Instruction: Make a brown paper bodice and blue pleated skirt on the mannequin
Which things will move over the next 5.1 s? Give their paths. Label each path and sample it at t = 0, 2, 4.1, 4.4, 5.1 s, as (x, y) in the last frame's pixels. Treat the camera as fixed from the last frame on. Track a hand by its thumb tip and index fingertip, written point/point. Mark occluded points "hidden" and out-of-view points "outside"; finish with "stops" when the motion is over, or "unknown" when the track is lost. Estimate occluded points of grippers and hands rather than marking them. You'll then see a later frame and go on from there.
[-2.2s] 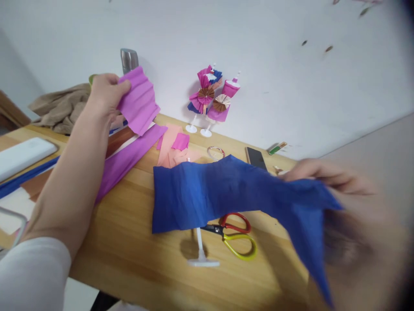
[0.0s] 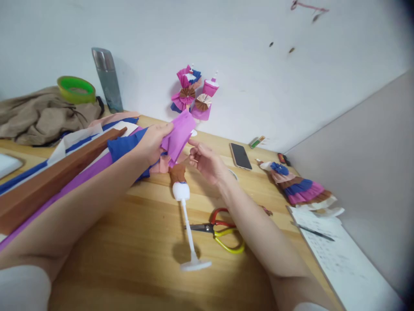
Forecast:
long blue crepe paper strip: (128, 147) (127, 99) (140, 153) (134, 186) (129, 200)
pleated purple paper piece: (179, 136) (144, 211) stops
left hand: (175, 125)/(174, 133) (143, 66)/(134, 93) unknown
right hand: (195, 144)/(190, 141) (172, 146)/(167, 144) (213, 165)/(214, 158) (218, 166)/(219, 160) (212, 181)/(223, 185)

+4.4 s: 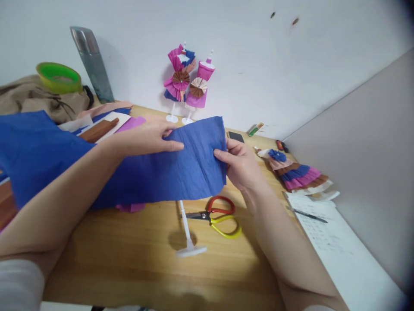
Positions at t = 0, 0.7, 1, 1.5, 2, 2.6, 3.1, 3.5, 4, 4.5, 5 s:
long blue crepe paper strip: (126, 179) (124, 192) (125, 194) (126, 189) (121, 180) (123, 171) (128, 173) stops
left hand: (182, 145)/(181, 136) (155, 165)/(151, 166) (155, 167)/(152, 170) (155, 160)/(151, 163) (154, 123)/(150, 126) (164, 128)/(158, 125) (164, 125)/(158, 125) (167, 120)/(152, 122) (165, 117)/(157, 121) (168, 117)/(159, 120) (165, 110)/(150, 112)
right hand: (211, 153)/(213, 147) (207, 169)/(218, 174) (203, 177)/(215, 178) (212, 152)/(219, 162) (199, 184)/(204, 188) (196, 158)/(199, 162) (210, 148)/(216, 151) (213, 147)/(228, 129) (212, 147)/(215, 142) (215, 147)/(216, 149) (209, 163)/(208, 162)

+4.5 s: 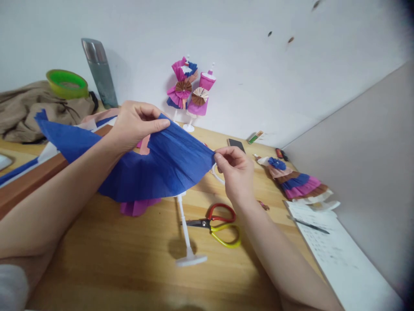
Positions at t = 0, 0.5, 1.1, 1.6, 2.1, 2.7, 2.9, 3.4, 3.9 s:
long blue crepe paper strip: (131, 177) (134, 177) (121, 171) (132, 189) (140, 189) (144, 207) (142, 212) (150, 206) (162, 208)
small white mannequin with brown bodice: (180, 200) (180, 200) (180, 200) (180, 200) (180, 200) (180, 200) (178, 168) (188, 159) (220, 143)
left hand: (171, 124)/(163, 127) (169, 118)/(154, 119) (121, 86)/(132, 120) (164, 108)/(149, 131) unknown
right hand: (215, 154)/(217, 156) (210, 170)/(210, 169) (173, 189)/(168, 178) (181, 182)/(183, 187) (197, 171)/(202, 173) (188, 182)/(197, 185) (181, 180)/(191, 185) (189, 172)/(194, 170) (215, 167)/(223, 153)

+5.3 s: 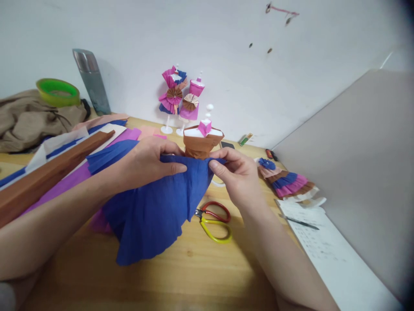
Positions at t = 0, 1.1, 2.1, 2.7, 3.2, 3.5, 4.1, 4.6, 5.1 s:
long blue crepe paper strip: (148, 212) (147, 216) (143, 206) (144, 197) (137, 197) (139, 199) (141, 201) (140, 209) (140, 206)
small white mannequin with brown bodice: (201, 149) (204, 156) (207, 149) (194, 148) (191, 146) (188, 146) (187, 146) (190, 154) (189, 147)
left hand: (184, 166)/(180, 168) (189, 174)/(182, 178) (174, 171)/(169, 179) (175, 161)/(176, 158) (181, 147)/(186, 149) (180, 165)/(186, 153) (182, 169)/(183, 164) stops
right hand: (206, 161)/(208, 161) (191, 183)/(191, 157) (196, 165)/(198, 147) (195, 166)/(195, 151) (205, 146)/(202, 130) (208, 133)/(205, 120) (207, 137)/(204, 119) (186, 135)/(201, 71) (222, 124)/(215, 100)

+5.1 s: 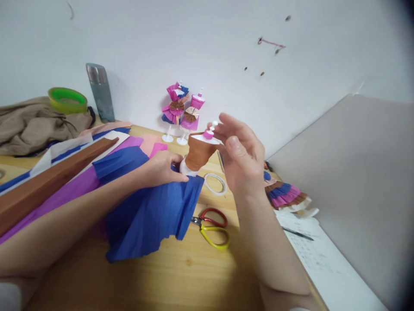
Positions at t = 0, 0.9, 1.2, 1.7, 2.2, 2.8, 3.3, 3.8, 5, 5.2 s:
long blue crepe paper strip: (142, 212) (143, 209) (144, 210) (141, 210) (136, 214) (135, 214) (136, 217) hidden (144, 215) (137, 208)
small white mannequin with brown bodice: (195, 159) (194, 159) (194, 159) (194, 167) (193, 172) (196, 171) (199, 176) (204, 173) (200, 157) (202, 157)
left hand: (186, 179)/(186, 174) (184, 178)/(184, 173) (184, 178)/(183, 174) (179, 185)/(188, 181) (179, 185)/(182, 178) (180, 188)/(184, 184) (181, 190)/(187, 188) unknown
right hand: (223, 139)/(216, 117) (215, 141)/(209, 136) (221, 134)/(213, 132) (212, 161)/(212, 146) (208, 179)/(207, 163) (229, 159)/(217, 153) (208, 138)/(182, 142) (201, 140)/(187, 133) (199, 160)/(193, 156) (196, 162)/(192, 158)

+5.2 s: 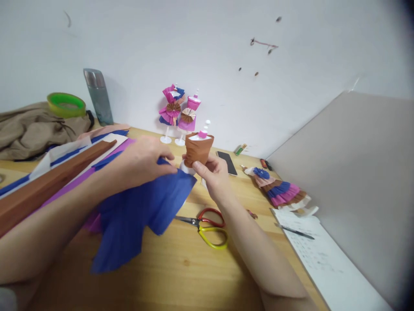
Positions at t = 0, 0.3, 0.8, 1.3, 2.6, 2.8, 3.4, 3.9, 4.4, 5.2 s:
long blue crepe paper strip: (133, 209) (136, 203) (142, 199) (144, 197) (128, 202) (111, 206) (133, 243) (146, 206) (146, 204) (145, 197)
left hand: (175, 166)/(175, 165) (180, 142)/(188, 142) (186, 136)/(187, 140) (187, 135)/(185, 138) (174, 163)/(176, 160) (166, 170)/(170, 169) (183, 187)/(189, 178) (165, 175)/(163, 176) (165, 176)/(162, 174) (170, 167)/(172, 162)
right hand: (191, 162)/(188, 158) (191, 163)/(187, 157) (192, 161)/(188, 157) (192, 161)/(187, 157) (192, 178)/(181, 170) (198, 206)/(192, 199) (187, 210)/(193, 211) (202, 184)/(209, 183) (201, 183)/(207, 183) (202, 171)/(209, 170)

